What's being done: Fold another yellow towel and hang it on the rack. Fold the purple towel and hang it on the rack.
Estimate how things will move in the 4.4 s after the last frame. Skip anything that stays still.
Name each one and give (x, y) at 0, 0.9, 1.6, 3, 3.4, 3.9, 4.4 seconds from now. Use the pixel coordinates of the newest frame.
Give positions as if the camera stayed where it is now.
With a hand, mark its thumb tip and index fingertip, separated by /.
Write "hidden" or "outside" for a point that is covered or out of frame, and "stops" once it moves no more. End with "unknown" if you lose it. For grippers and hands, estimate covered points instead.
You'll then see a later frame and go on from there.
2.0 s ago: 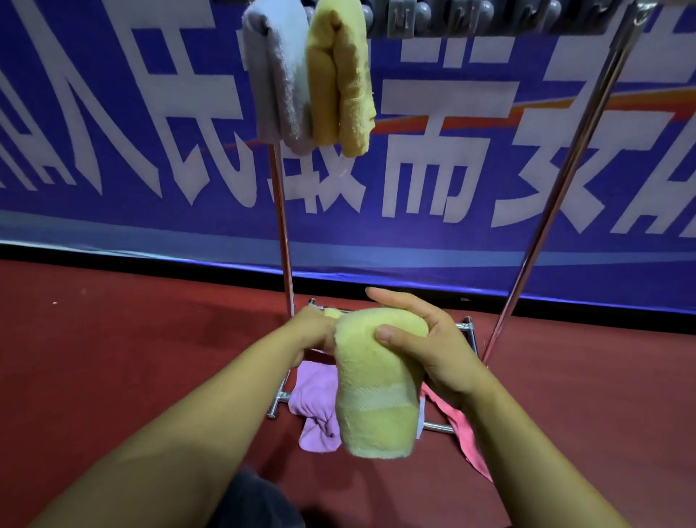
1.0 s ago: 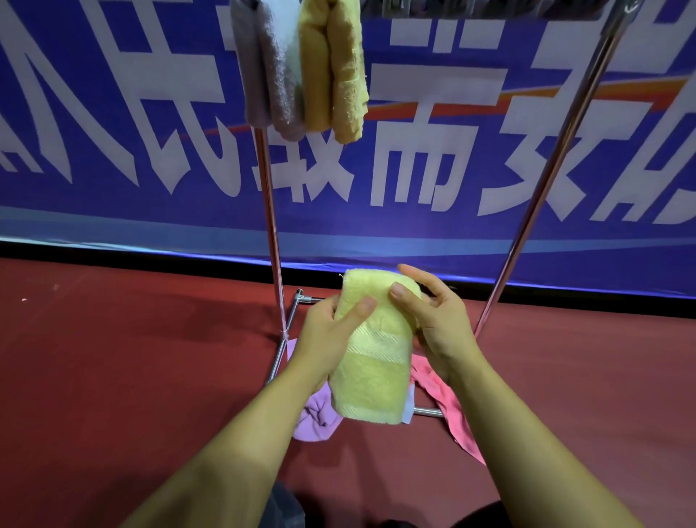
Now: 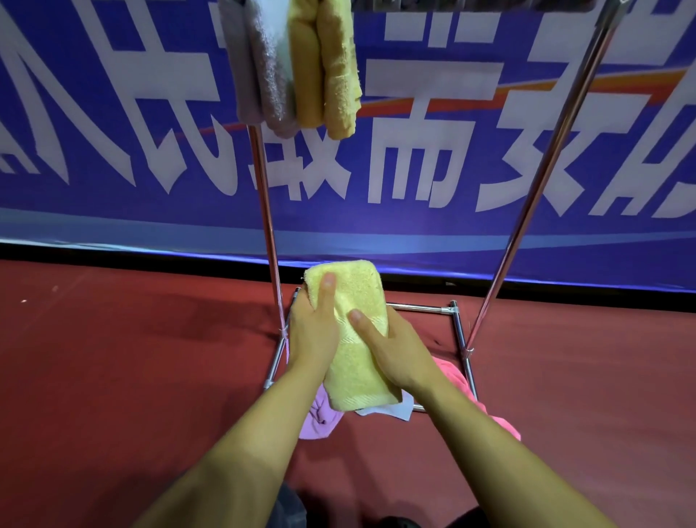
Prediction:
light yellow towel: (352, 335) (360, 310) (378, 309) (385, 29) (384, 58) stops
left hand: (326, 270)/(334, 282) (360, 301)/(339, 279) (362, 287)/(368, 310) (373, 36)/(381, 50) (363, 146)/(360, 142) (323, 371)/(316, 369) (305, 382)/(288, 391)
right hand: (354, 310)/(352, 314) (386, 292)/(381, 295) (393, 291)/(381, 310) (396, 53)/(390, 27) (393, 137)/(393, 120) (367, 366)/(372, 351) (349, 399)/(353, 391)

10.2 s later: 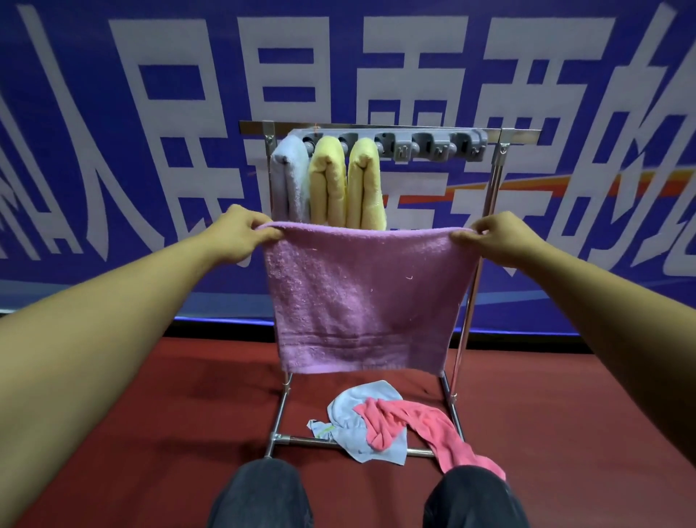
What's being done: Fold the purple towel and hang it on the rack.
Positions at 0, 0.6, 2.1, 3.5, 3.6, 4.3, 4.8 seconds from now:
purple towel: (365, 297) (357, 301) (354, 403) (370, 395) (370, 390) (379, 388) (384, 379)
left hand: (282, 228)/(281, 240) (270, 218)/(271, 231) (353, 355)/(350, 358) (351, 362)/(361, 355) (341, 364)/(351, 351) (368, 381)/(357, 389) (360, 366)/(354, 373)
right hand: (450, 230)/(465, 247) (454, 247)/(456, 253) (366, 356)/(365, 364) (382, 349)/(376, 353) (387, 344)/(382, 349) (397, 335)/(389, 339) (420, 336)/(412, 338)

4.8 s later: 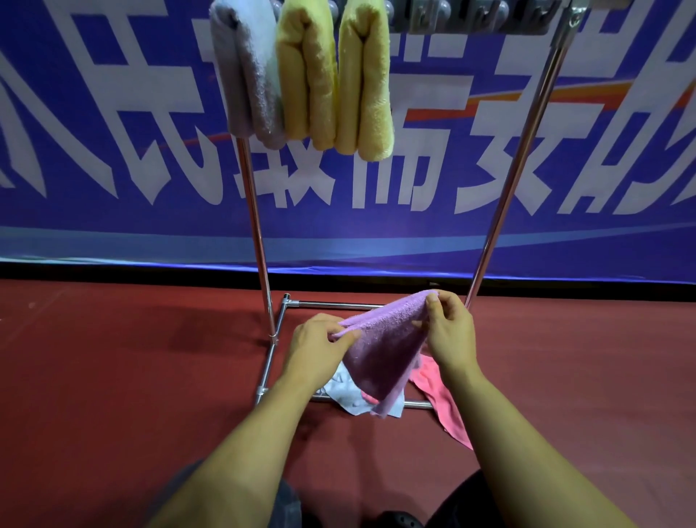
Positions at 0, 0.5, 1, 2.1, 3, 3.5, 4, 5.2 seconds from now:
purple towel: (386, 348) (371, 365) (386, 351) (357, 384) (362, 380) (376, 365) (361, 365) (368, 361)
left hand: (356, 332)/(348, 340) (341, 308)/(331, 295) (360, 337)/(359, 324) (352, 348)/(354, 319) (340, 320)/(352, 325) (365, 326)/(349, 318) (361, 317)/(354, 307) (378, 312)/(375, 303)
right hand: (434, 294)/(424, 297) (429, 293)/(419, 296) (438, 295)/(428, 296) (371, 336)/(366, 338) (360, 347)/(365, 335) (381, 320)/(384, 320) (385, 311)/(381, 307) (358, 340)/(359, 324)

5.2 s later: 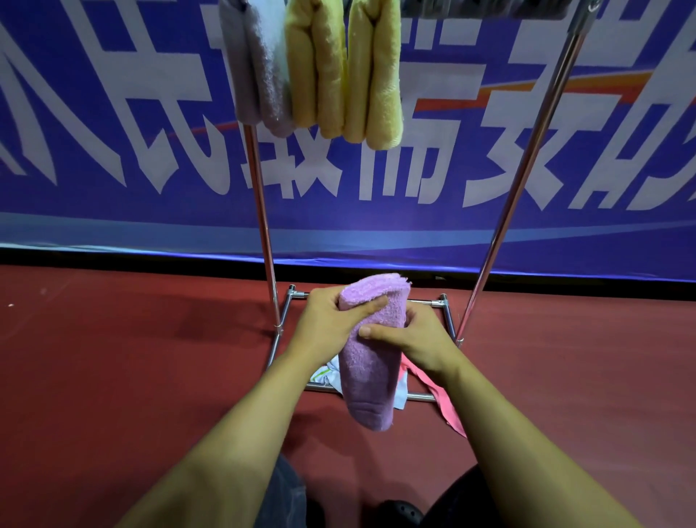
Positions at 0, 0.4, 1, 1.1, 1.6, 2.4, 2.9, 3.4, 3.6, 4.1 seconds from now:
purple towel: (372, 351) (373, 291) (371, 275) (374, 289) (362, 327) (371, 346) (371, 344) (372, 343) (375, 344) (365, 329)
left hand: (383, 303)/(380, 294) (384, 196)/(376, 195) (389, 180)/(382, 183) (396, 202)/(389, 203) (353, 240)/(344, 249) (347, 276)/(378, 294) (381, 308)/(377, 311) (378, 307)/(378, 308) (374, 292)/(380, 304) (354, 276)/(363, 283)
right hand: (362, 330)/(363, 314) (356, 347)/(362, 334) (360, 332)/(363, 308) (357, 326)/(366, 301) (355, 326)/(385, 248) (382, 302)/(383, 258) (376, 299)/(379, 265) (381, 289)/(379, 291) (385, 288)/(380, 291) (362, 305)/(361, 312)

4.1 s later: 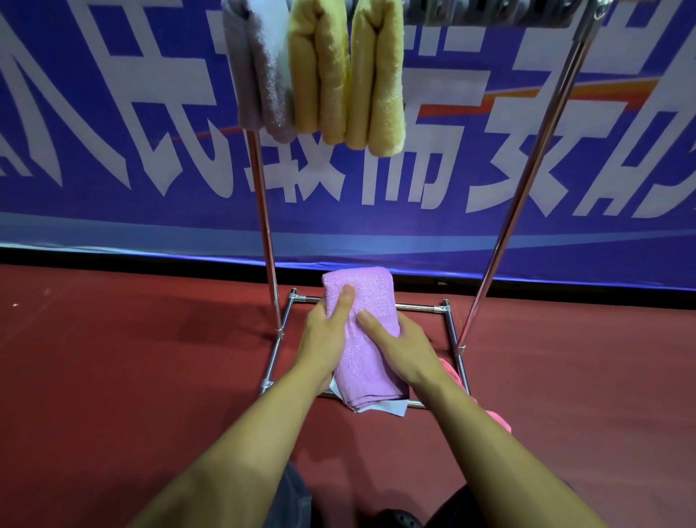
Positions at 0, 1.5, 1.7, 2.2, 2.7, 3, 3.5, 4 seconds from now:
purple towel: (364, 337) (375, 329) (390, 306) (449, 155) (454, 43) (438, 61) (422, 80) (416, 72)
left hand: (354, 283)/(364, 290) (362, 299)/(370, 309) (365, 289)/(373, 300) (443, 79)/(449, 102) outside outside (424, 68)/(425, 51) (416, 238)/(404, 221)
right hand: (362, 312)/(361, 320) (387, 305)/(378, 326) (412, 293)/(396, 302) (532, 87)/(498, 104) outside outside (457, 68)/(441, 52) (431, 238)/(438, 223)

